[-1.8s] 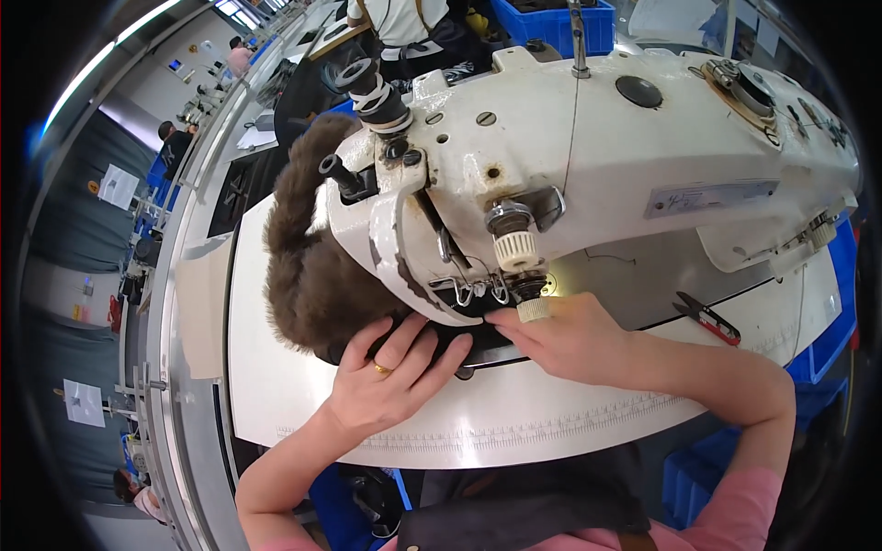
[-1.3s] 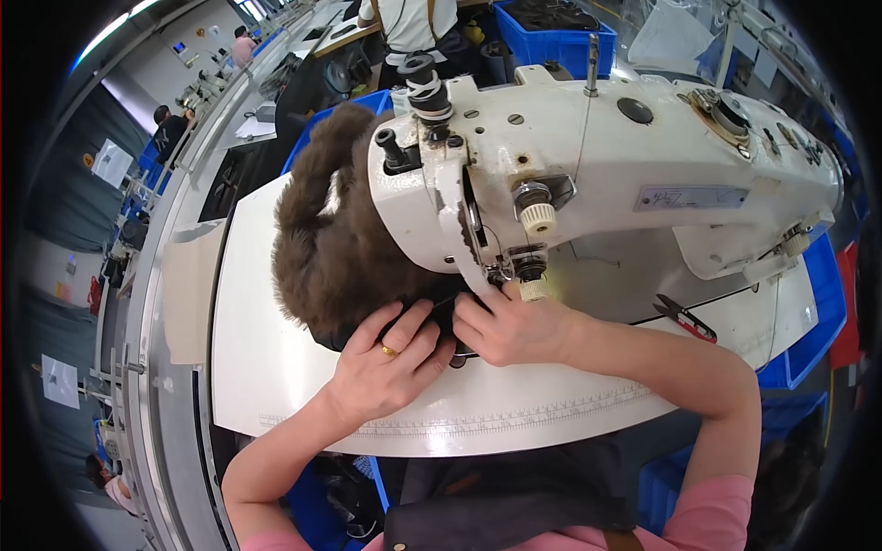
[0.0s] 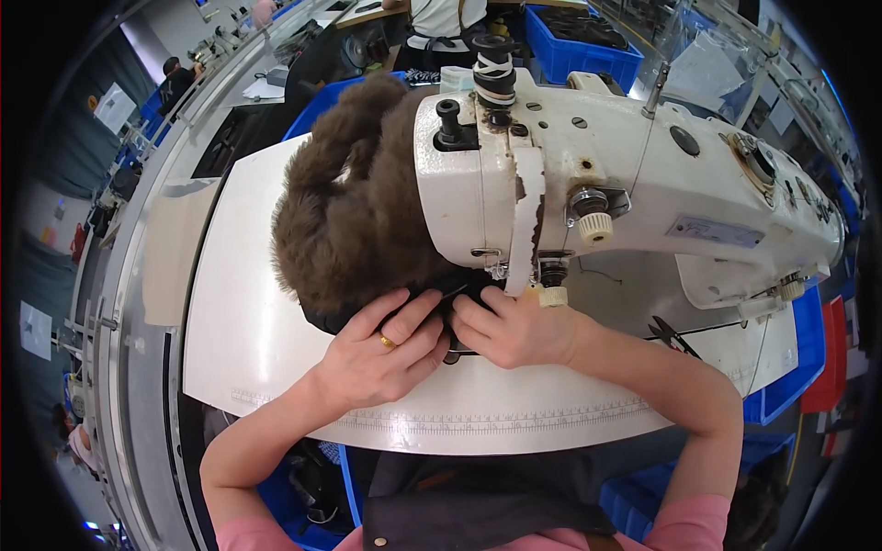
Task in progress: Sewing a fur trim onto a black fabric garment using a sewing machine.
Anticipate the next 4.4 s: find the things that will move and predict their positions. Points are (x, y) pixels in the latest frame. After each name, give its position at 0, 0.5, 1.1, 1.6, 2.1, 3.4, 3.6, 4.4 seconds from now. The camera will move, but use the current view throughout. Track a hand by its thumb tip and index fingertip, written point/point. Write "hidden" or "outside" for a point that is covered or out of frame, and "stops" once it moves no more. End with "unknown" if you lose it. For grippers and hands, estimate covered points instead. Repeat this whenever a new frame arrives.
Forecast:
black fabric piece with brown fur trim: (375, 248) (390, 244) (361, 252) (325, 244) (319, 247) (327, 262) stops
left hand: (430, 348)/(437, 338) (403, 334)/(413, 335) (468, 319)/(461, 313) (445, 305)/(450, 292) (452, 307)/(454, 293) (457, 328)/(441, 321) (461, 324)/(442, 319) (454, 311)/(461, 301)
right hand: (483, 332)/(470, 318) (514, 331)/(508, 320) (523, 310)/(521, 295) (520, 336)/(494, 314) (514, 346)/(492, 331) (505, 355)/(489, 342) (504, 356)/(488, 344) (492, 353)/(470, 329)

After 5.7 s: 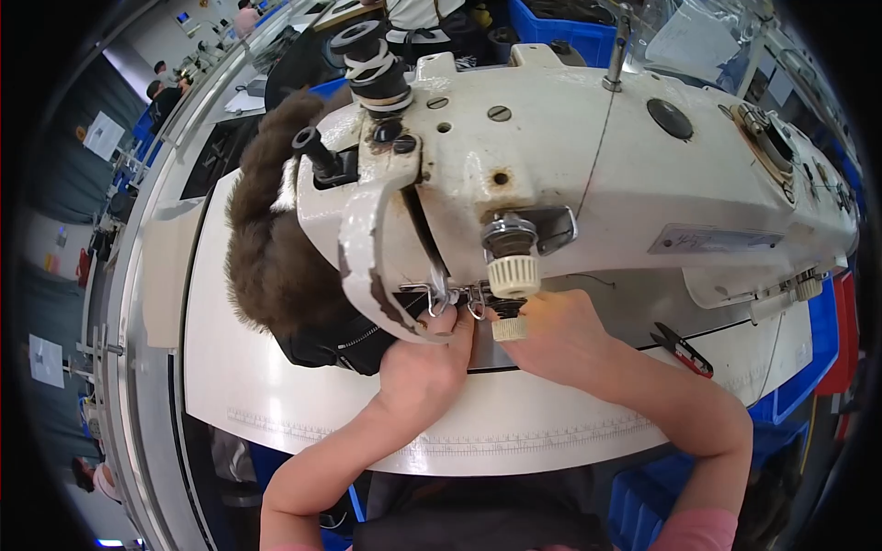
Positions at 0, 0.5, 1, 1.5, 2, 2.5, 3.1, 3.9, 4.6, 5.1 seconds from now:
black fabric piece with brown fur trim: (309, 281) (317, 273) (310, 280) (299, 268) (300, 267) (294, 261) stops
left hand: (457, 342)/(466, 307) (435, 344)/(438, 320) (409, 366)/(381, 365) (410, 331)/(405, 309) (423, 334)/(416, 319) (407, 318)/(410, 311) (426, 327)/(433, 321) (416, 337)/(402, 328) (413, 324)/(416, 313) (412, 324)/(418, 304)
right hand: (510, 330)/(507, 319) (473, 321)/(468, 310) (469, 322)/(470, 313) (470, 320)/(470, 310) (481, 332)/(488, 329) (480, 334)/(475, 322) (465, 326)/(464, 316) (481, 323)/(481, 315) (486, 360)/(465, 339) (482, 355)/(459, 327)

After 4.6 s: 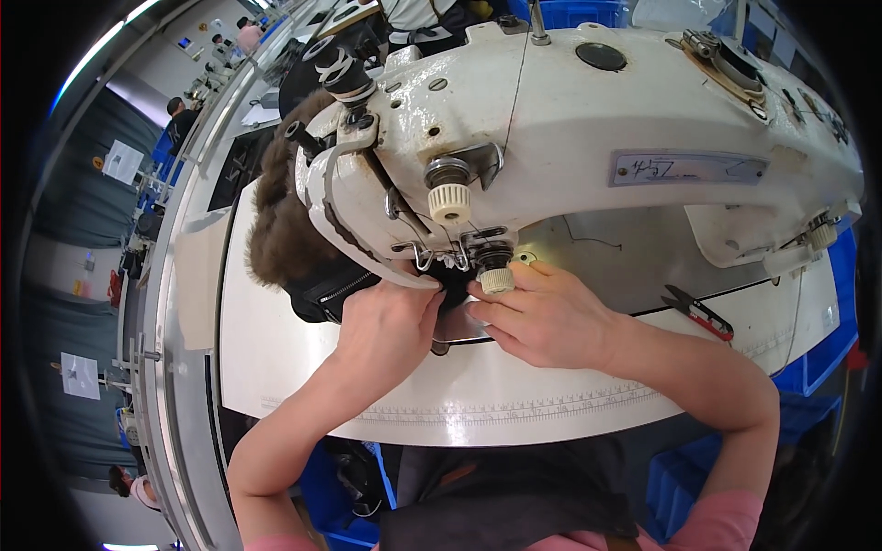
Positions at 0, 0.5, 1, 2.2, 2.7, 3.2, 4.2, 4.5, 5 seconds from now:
black fabric piece with brown fur trim: (309, 253) (309, 253) (310, 260) (350, 282) (329, 288) (309, 292) (332, 325) (324, 314) (328, 265)
left hand: (430, 302)/(432, 291) (428, 302)/(433, 282) (443, 304)/(448, 290) (498, 342)/(495, 322) (478, 352)/(480, 317) (411, 330)/(400, 325) (411, 365)/(429, 334) (407, 340)/(422, 312) (426, 309)/(399, 301)
right hand: (502, 333)/(480, 313) (498, 328)/(472, 301) (489, 332)/(474, 312) (526, 307)/(533, 302) (504, 304)/(502, 293) (486, 301)/(492, 298) (474, 314)/(469, 298) (461, 304)/(469, 288) (463, 285)/(474, 269)

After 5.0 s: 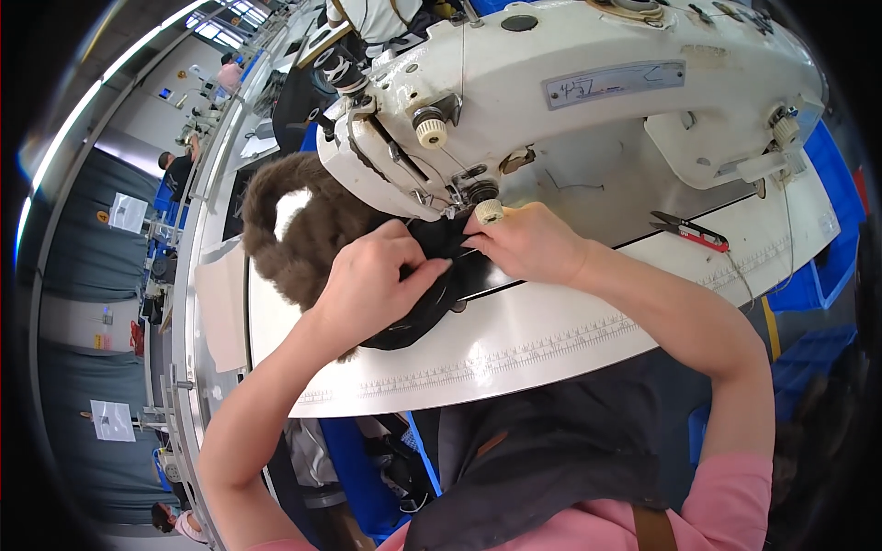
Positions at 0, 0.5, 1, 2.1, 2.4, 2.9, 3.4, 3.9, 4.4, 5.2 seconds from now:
black fabric piece with brown fur trim: (347, 251) (351, 265) (353, 281) (362, 296) (354, 279) (353, 247) (361, 210) (360, 225) (374, 224) (371, 203)
left hand: (440, 275)/(415, 272) (427, 241)/(420, 250) (422, 216)/(419, 227) (441, 227)/(439, 234) (434, 249)/(435, 247) (426, 329)/(426, 308) (431, 273)/(426, 266) (394, 285)/(409, 268) (460, 313)/(442, 306) (433, 262)/(416, 264)
right hand: (470, 251)/(477, 235) (463, 282)/(465, 268) (442, 287)/(438, 274) (460, 310)/(471, 293) (454, 313)/(452, 292) (447, 291)/(454, 290) (459, 292)/(452, 280) (468, 272)/(458, 229) (481, 246)/(480, 222) (480, 258)/(478, 255)

